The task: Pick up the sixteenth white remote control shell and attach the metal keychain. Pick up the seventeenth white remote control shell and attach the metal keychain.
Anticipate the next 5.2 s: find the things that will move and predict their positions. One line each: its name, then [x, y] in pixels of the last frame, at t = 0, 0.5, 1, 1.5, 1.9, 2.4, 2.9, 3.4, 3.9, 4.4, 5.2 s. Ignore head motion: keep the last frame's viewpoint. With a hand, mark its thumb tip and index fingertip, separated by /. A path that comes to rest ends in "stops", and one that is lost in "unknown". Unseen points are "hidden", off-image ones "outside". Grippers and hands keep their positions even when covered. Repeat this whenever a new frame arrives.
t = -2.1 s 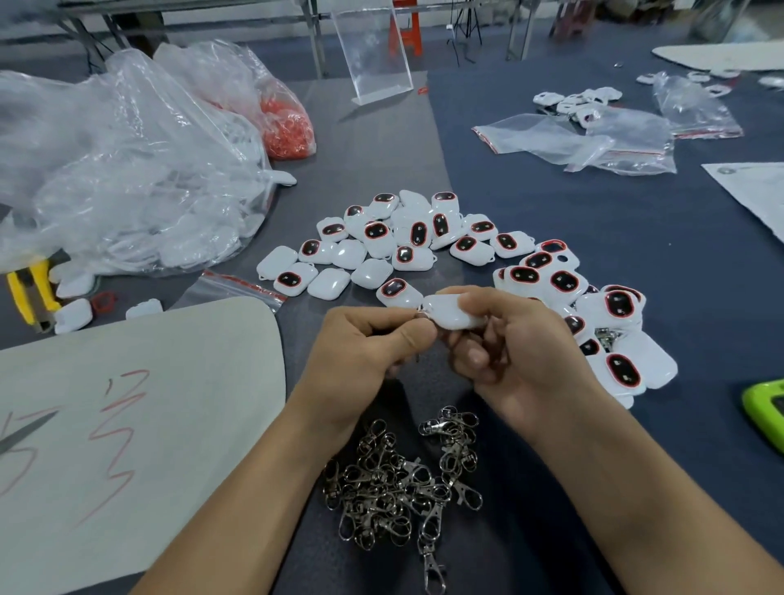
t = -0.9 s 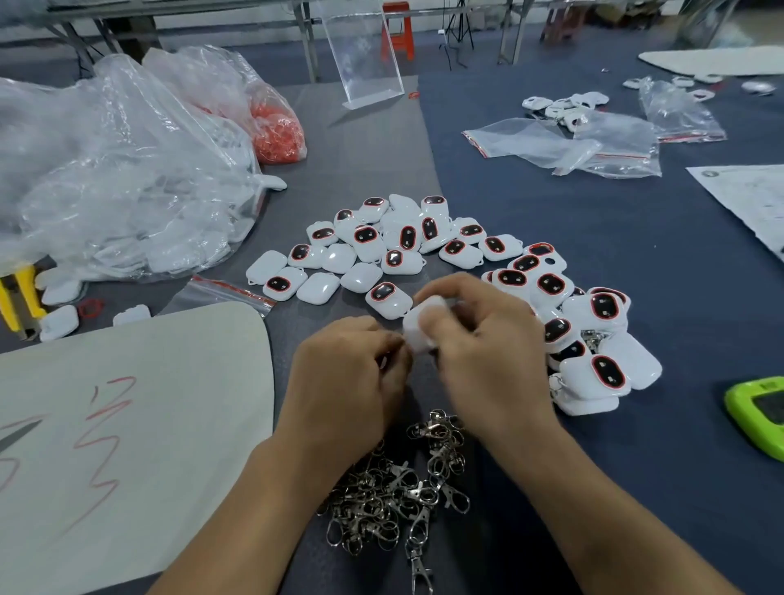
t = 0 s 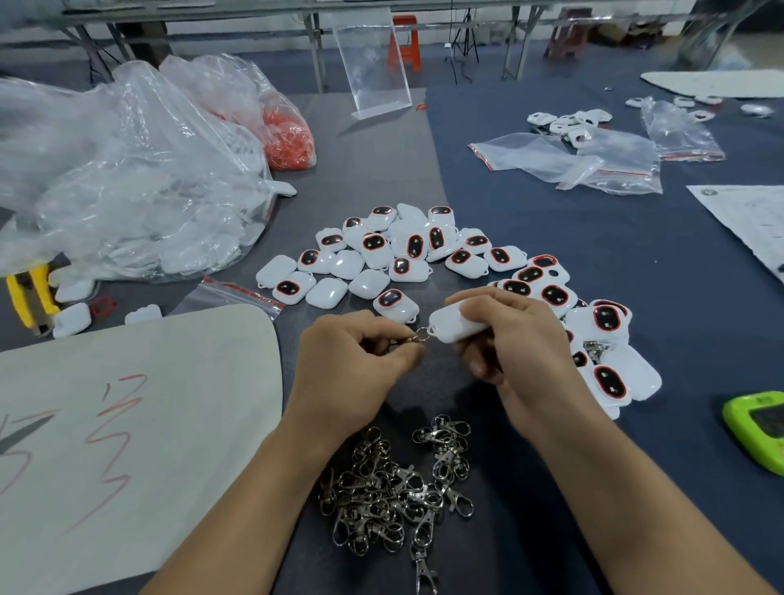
white remote shell: [456, 321] [423, 344] [430, 360] [484, 318] [545, 312] [620, 312] [605, 322] stops
white remote shell: [396, 305] [396, 305] [396, 305] [396, 305] [396, 305] [393, 332] [400, 321] [418, 326] [423, 330] [449, 334] [444, 326]
metal keychain clasp: hidden hidden hidden hidden hidden hidden hidden hidden [410, 374] [409, 357] [399, 345]
left hand: [420, 347]/[420, 342] [399, 322]/[422, 330] [405, 324]/[413, 340] [391, 312]/[403, 327] [381, 336]/[395, 287] [406, 338]/[402, 320] [385, 296]/[401, 293] [442, 433]/[451, 400] [409, 360]/[408, 352] [407, 342]/[409, 342] [392, 340]/[397, 330]
right hand: [463, 313]/[445, 310] [405, 348]/[405, 324] [419, 329]/[415, 335] [485, 291]/[477, 295] [444, 336]/[419, 295] [491, 316]/[490, 283] [395, 346]/[393, 296] [423, 334]/[412, 324] [419, 342]/[412, 332] [413, 353]/[409, 334] [404, 338]/[403, 334]

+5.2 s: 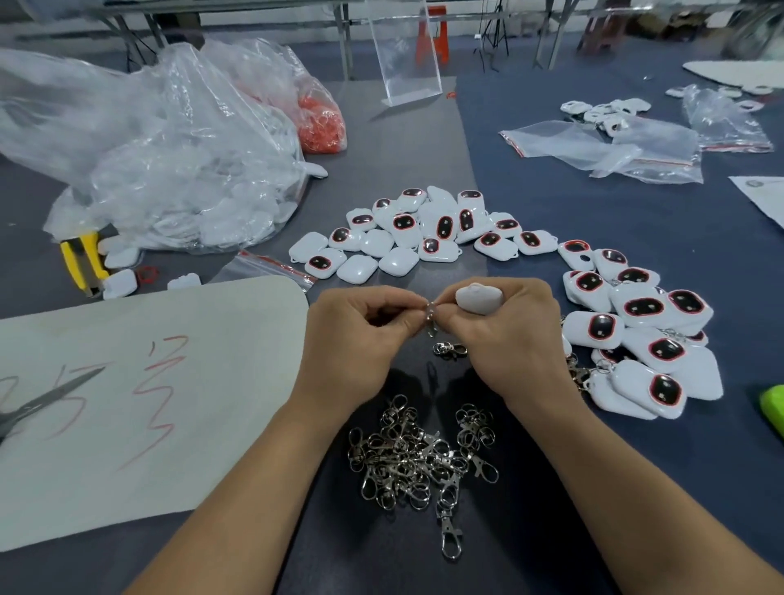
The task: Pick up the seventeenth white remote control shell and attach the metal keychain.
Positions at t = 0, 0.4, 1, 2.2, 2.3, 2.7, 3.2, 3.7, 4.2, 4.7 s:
white remote shell: [479, 298] [486, 301] [478, 310] [454, 324] [456, 328] [457, 331] [452, 331] [464, 318] [458, 317] [463, 302]
metal keychain clasp: [431, 319] [439, 322] [438, 339] [412, 340] [411, 340] [427, 348] [428, 335] [429, 322] [427, 326] [441, 322]
left hand: [424, 314]/[431, 303] [435, 324]/[443, 317] [433, 345]/[439, 341] [425, 354]/[432, 344] [423, 356]/[434, 342] [433, 353]/[443, 317] [429, 346]/[432, 334] [433, 330]/[438, 308] [428, 326]/[434, 328] [440, 305]/[444, 305]
right hand: [436, 312]/[436, 308] [438, 328]/[440, 325] [437, 346]/[437, 339] [445, 330]/[452, 307] [448, 330]/[456, 318] [446, 334]/[452, 324] [442, 330]/[450, 323] [462, 316]/[458, 307] [454, 317]/[451, 305] [462, 302]/[447, 295]

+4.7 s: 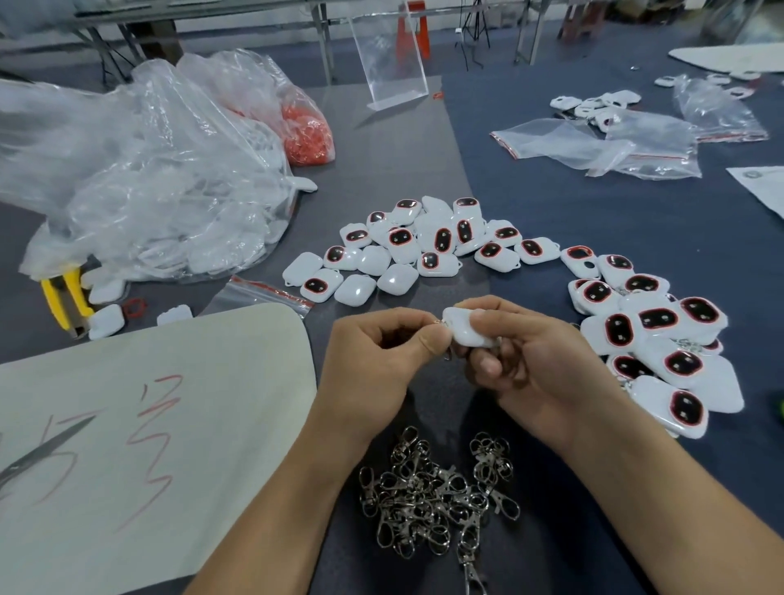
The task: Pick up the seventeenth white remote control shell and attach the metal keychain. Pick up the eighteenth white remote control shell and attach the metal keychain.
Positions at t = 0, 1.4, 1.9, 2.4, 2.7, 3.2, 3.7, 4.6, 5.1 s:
white remote shell: [468, 326] [466, 331] [473, 324] [470, 321] [474, 322] [518, 310] [555, 305] stops
metal keychain clasp: [446, 347] hidden [446, 323] [425, 346] [443, 320] [490, 348] hidden hidden hidden
left hand: [443, 329]/[448, 329] [443, 349]/[432, 366] [449, 337]/[461, 335] [443, 342]/[445, 346] [447, 333]/[457, 325] [417, 323]/[417, 318] [411, 344]/[417, 327] [391, 313]/[391, 321] [459, 377]/[455, 341]
right hand: [467, 325]/[450, 318] [460, 328]/[453, 326] [470, 316]/[458, 310] [471, 312]/[464, 304] [470, 316]/[458, 310] [517, 302]/[515, 298] [454, 356]/[425, 306] [505, 327]/[494, 330] [451, 367]/[445, 365]

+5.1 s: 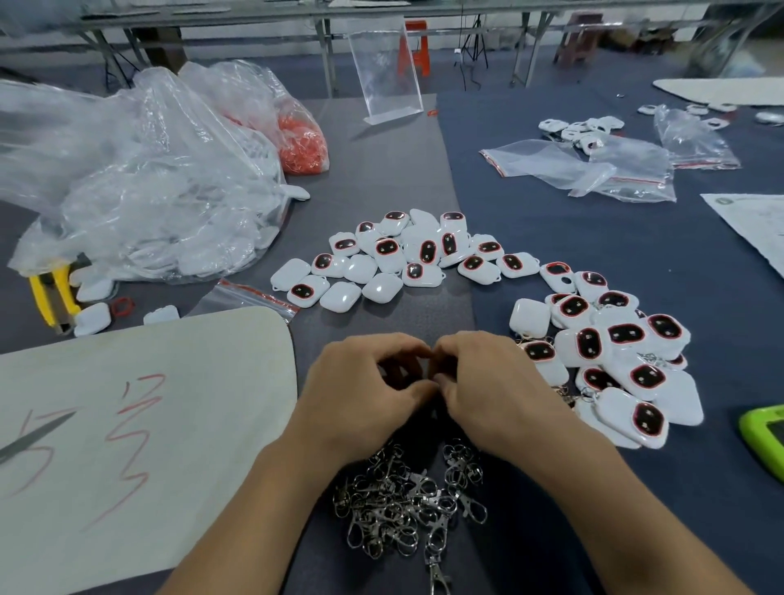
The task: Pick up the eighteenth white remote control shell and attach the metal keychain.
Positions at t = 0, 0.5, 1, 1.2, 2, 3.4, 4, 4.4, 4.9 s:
white remote shell: [382, 287] [382, 287] [383, 311] [440, 320] [453, 349] [453, 356] [451, 361] [443, 334] [435, 353]
metal keychain clasp: [405, 366] [413, 365] [369, 359] [372, 345] [412, 353] [415, 346] [405, 354] [399, 373] hidden
left hand: [437, 383]/[435, 348] [412, 351]/[410, 345] [373, 315]/[373, 313] [379, 312]/[382, 314] [410, 346]/[418, 338] [411, 355]/[418, 336] [392, 352]/[398, 347] [409, 385]/[413, 379] [406, 380]/[415, 372]
right hand: [432, 374]/[426, 371] [441, 320]/[412, 303] [387, 316]/[372, 298] [459, 296]/[432, 303] [414, 346]/[409, 347] [416, 336]/[412, 342] [419, 338]/[423, 355] [424, 347]/[445, 319] [431, 354]/[422, 341]

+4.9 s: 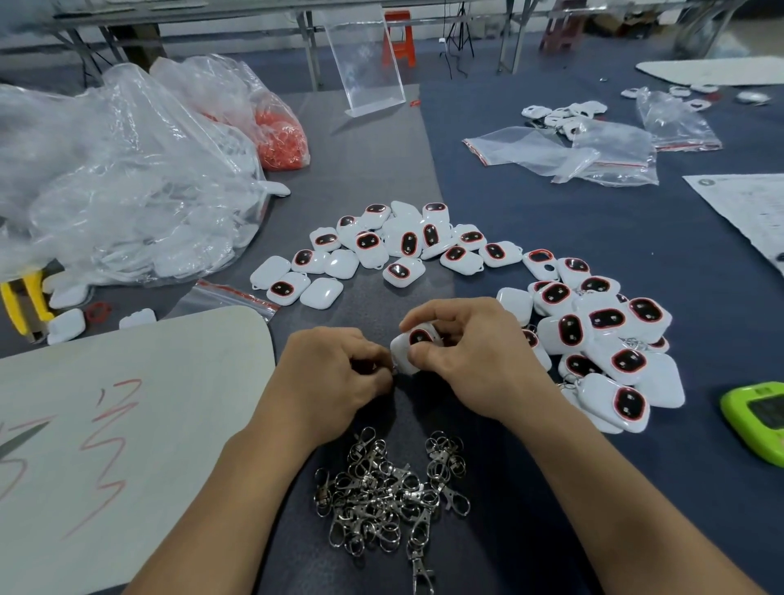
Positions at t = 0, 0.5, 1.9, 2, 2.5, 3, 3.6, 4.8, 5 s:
white remote shell: [415, 346] [412, 348] [422, 327] [423, 329] [412, 322] [412, 326] [425, 324] [433, 316] [435, 315]
metal keychain clasp: hidden hidden [394, 334] [405, 349] [380, 337] [387, 338] [395, 338] [400, 335] [418, 337]
left hand: [389, 374]/[397, 366] [390, 373]/[399, 351] [401, 339]/[404, 332] [406, 336]/[411, 329] [389, 340]/[391, 342] [388, 361]/[387, 369] [401, 347]/[398, 336] [385, 309]/[414, 343] [415, 331]/[423, 316]
right hand: [412, 346]/[402, 334] [403, 346]/[399, 337] [422, 321]/[405, 315] [425, 324]/[406, 316] [417, 312]/[406, 303] [400, 324]/[389, 313] [425, 312]/[411, 306] [432, 308]/[417, 295] [434, 308]/[418, 294]

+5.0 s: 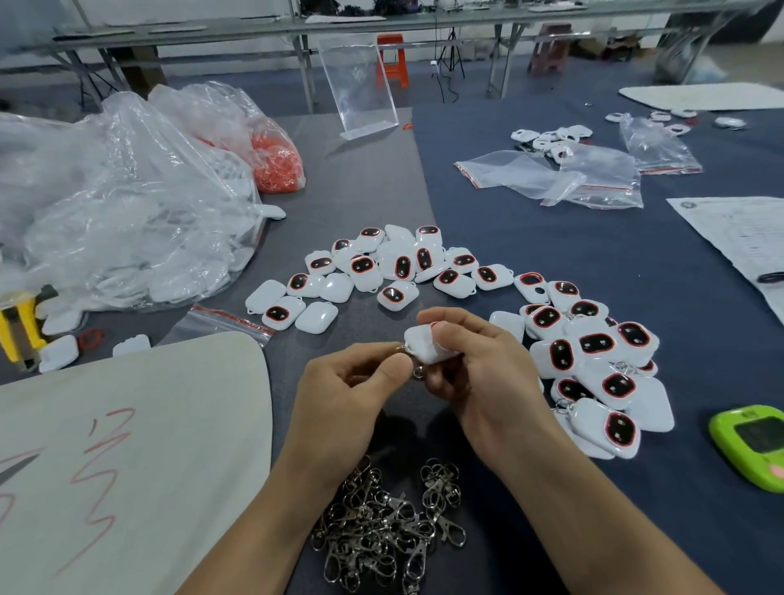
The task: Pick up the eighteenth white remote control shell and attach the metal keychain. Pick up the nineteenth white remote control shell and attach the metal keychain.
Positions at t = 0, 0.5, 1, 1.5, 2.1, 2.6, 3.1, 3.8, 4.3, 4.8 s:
white remote shell: [430, 342] [411, 352] [409, 356] [470, 346] [532, 336] stops
white remote shell: [454, 283] [454, 283] [454, 283] [454, 283] [421, 312] [367, 361] [391, 378] [401, 366] [406, 368] [412, 369]
metal keychain clasp: [413, 364] [370, 383] [425, 374] [485, 364] stops
metal keychain clasp: hidden hidden hidden hidden hidden hidden [389, 454] [366, 370] [366, 366] [372, 386]
left hand: [410, 358]/[418, 343] [388, 382]/[390, 381] [392, 383]/[383, 396] [376, 374]/[378, 378] [416, 384]/[423, 361] [377, 444]/[366, 434] [383, 448]/[393, 438] [353, 372]/[359, 363] [351, 364]/[351, 338] [374, 364]/[374, 358]
right hand: [429, 334]/[413, 320] [403, 345]/[392, 332] [397, 353]/[385, 342] [528, 333]/[515, 294] [434, 325]/[426, 305] [392, 356]/[380, 308] [401, 385]/[375, 358] [363, 380]/[362, 375] [373, 351]/[377, 374] [367, 349]/[370, 370]

